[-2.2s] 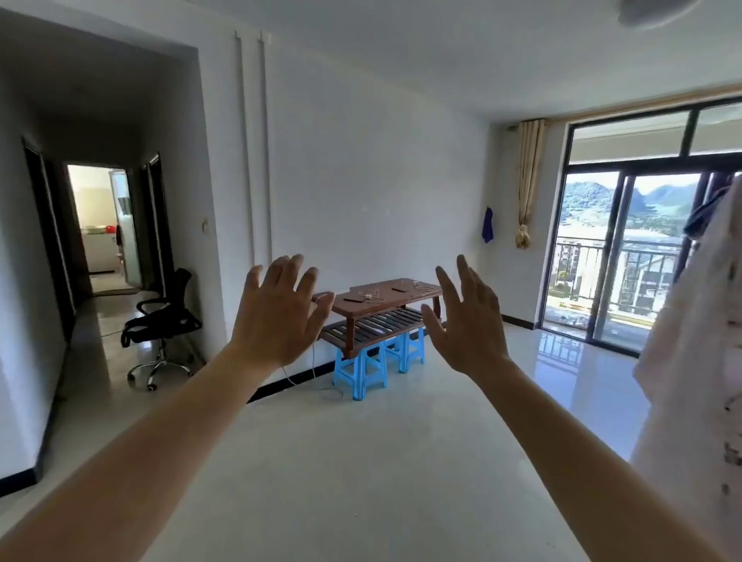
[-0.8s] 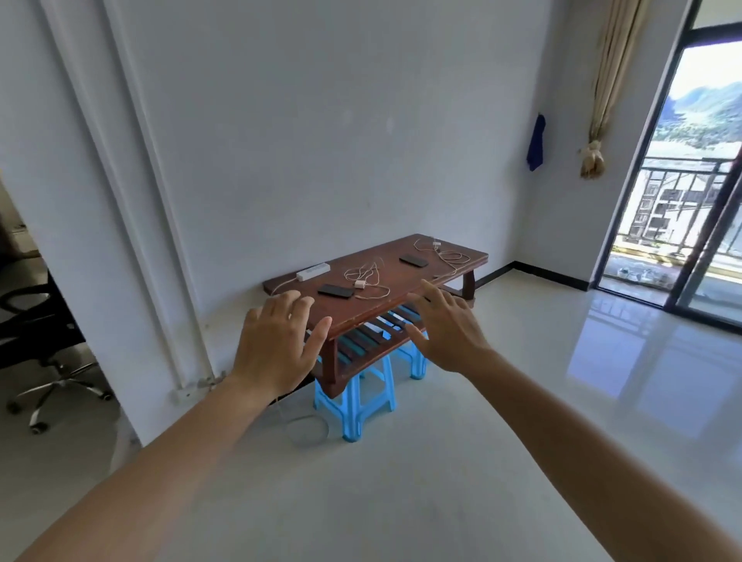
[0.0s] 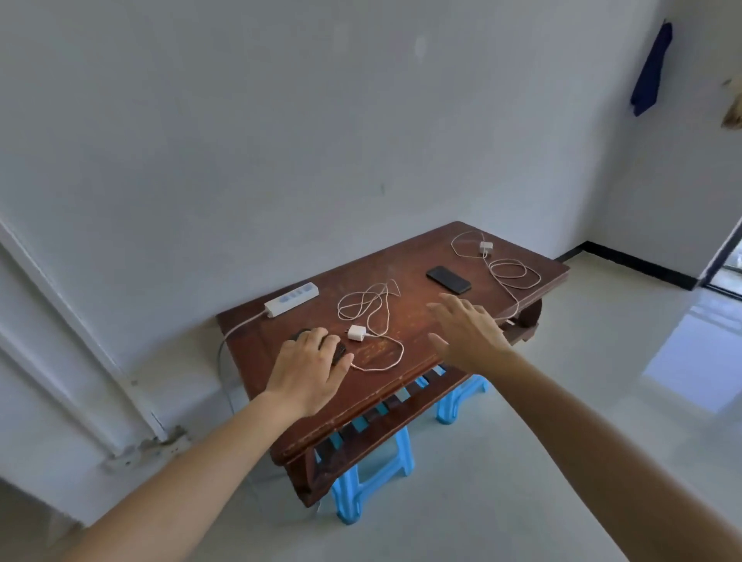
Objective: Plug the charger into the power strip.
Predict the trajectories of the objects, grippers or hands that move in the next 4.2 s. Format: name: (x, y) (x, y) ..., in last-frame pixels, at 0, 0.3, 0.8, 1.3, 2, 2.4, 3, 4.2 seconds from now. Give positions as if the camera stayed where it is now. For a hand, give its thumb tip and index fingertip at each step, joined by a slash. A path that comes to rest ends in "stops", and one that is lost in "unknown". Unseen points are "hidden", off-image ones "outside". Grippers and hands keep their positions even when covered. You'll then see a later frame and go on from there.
small white charger: (356, 333) (356, 333) (356, 333) (336, 308) (298, 292) (288, 293) stops
white charging cable: (371, 308) (371, 308) (371, 308) (371, 299) (362, 289) (345, 301) (341, 297) (361, 283)
left hand: (348, 352)/(333, 341) (332, 325)/(321, 320) (317, 353)/(311, 364) (306, 335)/(302, 341) (283, 318)/(268, 311) (279, 317)/(264, 309) (275, 327)/(259, 316) (299, 325)/(286, 322)
right hand: (428, 334)/(430, 302) (383, 301)/(381, 283) (354, 339)/(348, 316) (335, 309)/(335, 301) (301, 294)/(298, 290) (289, 292)/(286, 292) (269, 287)/(280, 292) (327, 294)/(330, 279)

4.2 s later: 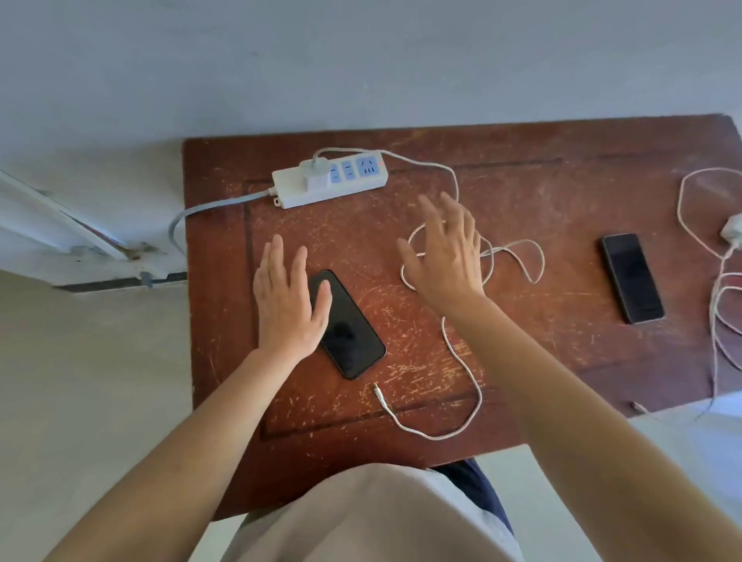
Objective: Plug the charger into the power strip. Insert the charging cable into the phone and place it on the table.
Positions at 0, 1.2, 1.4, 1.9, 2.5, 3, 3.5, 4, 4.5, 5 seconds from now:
black phone: (347, 326) (331, 330) (317, 344) (391, 291) (400, 278) (380, 293) (385, 284) (424, 264) (426, 262) (443, 270)
white charging cable: (485, 261) (462, 275) (464, 268) (461, 278) (476, 277) (497, 277) (481, 267) (467, 260) (460, 257) (448, 258)
left hand: (323, 282)/(302, 251) (354, 314)/(276, 301) (326, 317)/(299, 330) (360, 253)/(381, 236) (296, 263)/(386, 210) (288, 281)/(375, 227) (283, 258)/(371, 210) (306, 211)/(417, 191) (316, 207)/(419, 192) (333, 209)/(436, 215)
right hand: (404, 242)/(426, 202) (370, 424)/(379, 405) (381, 388)/(385, 383) (512, 288)/(508, 293) (580, 298)/(550, 311) (557, 360)/(528, 378) (543, 355)/(518, 380) (518, 344)/(499, 380) (516, 331)/(497, 367) (518, 317)/(486, 323)

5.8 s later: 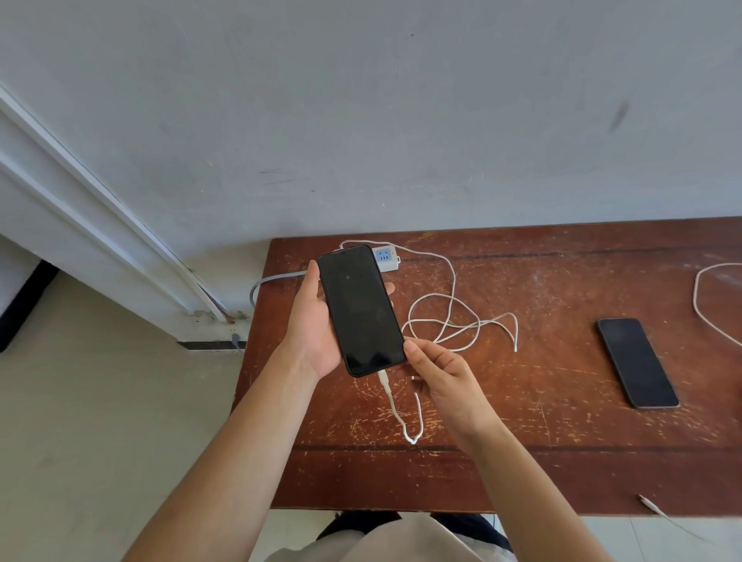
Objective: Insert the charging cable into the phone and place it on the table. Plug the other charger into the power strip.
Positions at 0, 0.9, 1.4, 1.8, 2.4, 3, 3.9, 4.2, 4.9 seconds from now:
black phone: (362, 309) (354, 323) (349, 345) stops
white charging cable: (711, 322) (711, 322) (711, 322) (711, 322) (711, 322) (711, 322) (711, 322) (721, 403) outside
left hand: (316, 264)/(368, 271) (337, 310)/(354, 309) (335, 328)/(343, 330) (332, 316)/(346, 328) (333, 329)/(333, 332) (484, 307)/(475, 275) outside/(725, 321) (702, 319)/(688, 296) (709, 322)/(689, 297)
right hand: (406, 344)/(386, 340) (385, 354)/(376, 350) (382, 373)/(369, 359) (378, 372)/(365, 355) (377, 370)/(359, 350) (612, 367)/(643, 339) outside outside outside

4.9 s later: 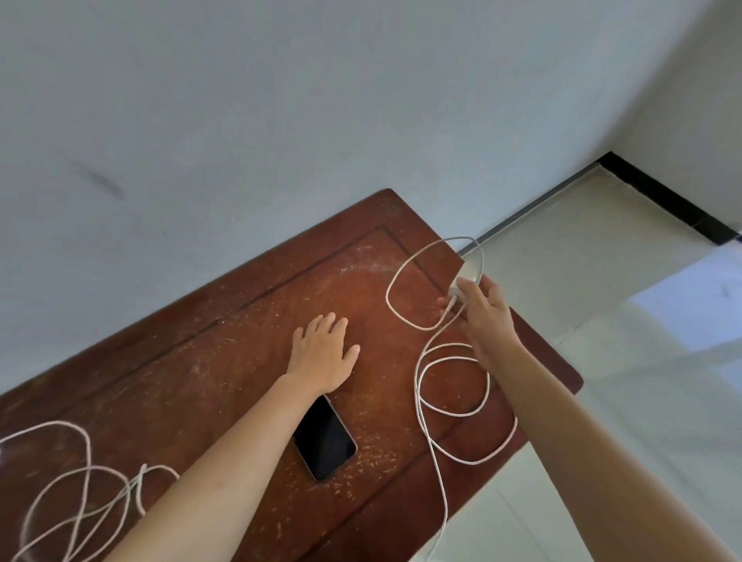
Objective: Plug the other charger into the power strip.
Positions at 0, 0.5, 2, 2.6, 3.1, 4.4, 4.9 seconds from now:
large white charger: (463, 285) (414, 369) outside outside outside outside outside
white charging cable: (431, 377) (426, 477) outside (147, 486) (64, 421) outside outside
left hand: (355, 341)/(341, 314) (285, 404)/(314, 421) outside outside outside outside outside
right hand: (457, 279)/(467, 275) (409, 385)/(420, 351) outside outside outside outside outside

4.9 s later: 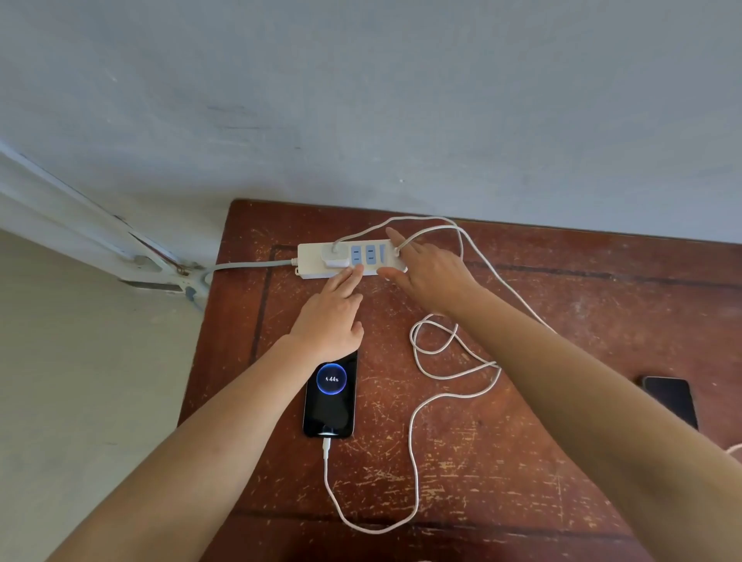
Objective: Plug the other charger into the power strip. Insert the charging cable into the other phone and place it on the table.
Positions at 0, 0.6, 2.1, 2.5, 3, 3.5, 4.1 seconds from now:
black phone with light rim: (671, 401) (671, 401) (671, 401) (671, 401) (671, 401) (657, 426) (646, 420)
white charging cable: (510, 287) outside outside outside outside outside outside
left hand: (359, 320)/(357, 300) (410, 354)/(401, 310) (660, 521)/(660, 481) (728, 512)/(696, 490) (725, 500)/(712, 471) (702, 437)/(660, 396) (724, 437)/(648, 371)
right hand: (383, 267)/(393, 225) (519, 386)/(532, 351) outside outside outside/(739, 528) outside outside/(739, 506)

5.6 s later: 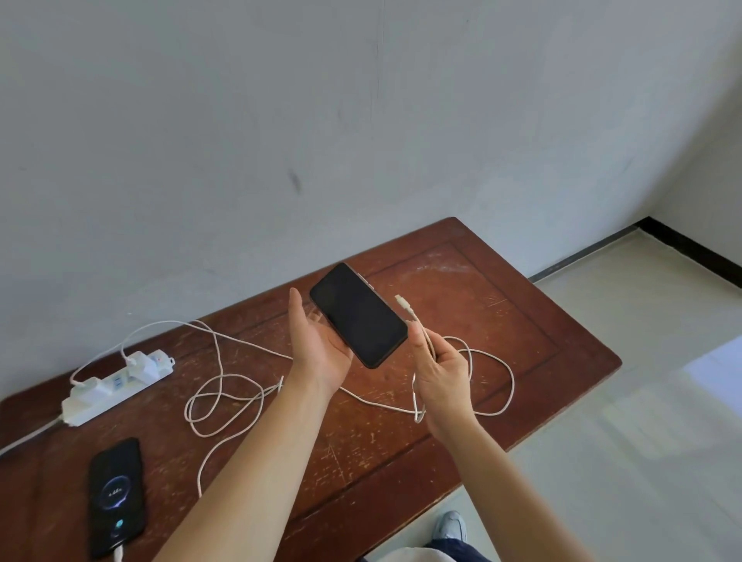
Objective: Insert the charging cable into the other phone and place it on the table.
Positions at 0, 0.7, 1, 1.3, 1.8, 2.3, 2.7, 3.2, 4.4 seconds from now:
black phone with light rim: (358, 315) (335, 310) (329, 312) (329, 310) (333, 297) (335, 291) (337, 290) (347, 288) (353, 298)
white charging cable: (435, 377) (441, 375) (450, 376) (448, 378) (447, 375) (444, 373) (445, 372) (412, 410) (412, 410)
left hand: (296, 291)/(343, 287) (293, 300)/(340, 286) (291, 303)/(334, 288) (291, 298)/(336, 285) (292, 281)/(344, 274) (294, 275)/(347, 270) (297, 275)/(351, 269) (309, 267)/(350, 268) (315, 274)/(352, 274)
right hand: (417, 323)/(404, 323) (399, 349)/(380, 348) (376, 351)/(365, 360) (375, 348)/(362, 360) (375, 347)/(365, 365) (375, 342)/(364, 356) (375, 339)/(364, 352) (392, 320)/(370, 346) (400, 339)/(379, 350)

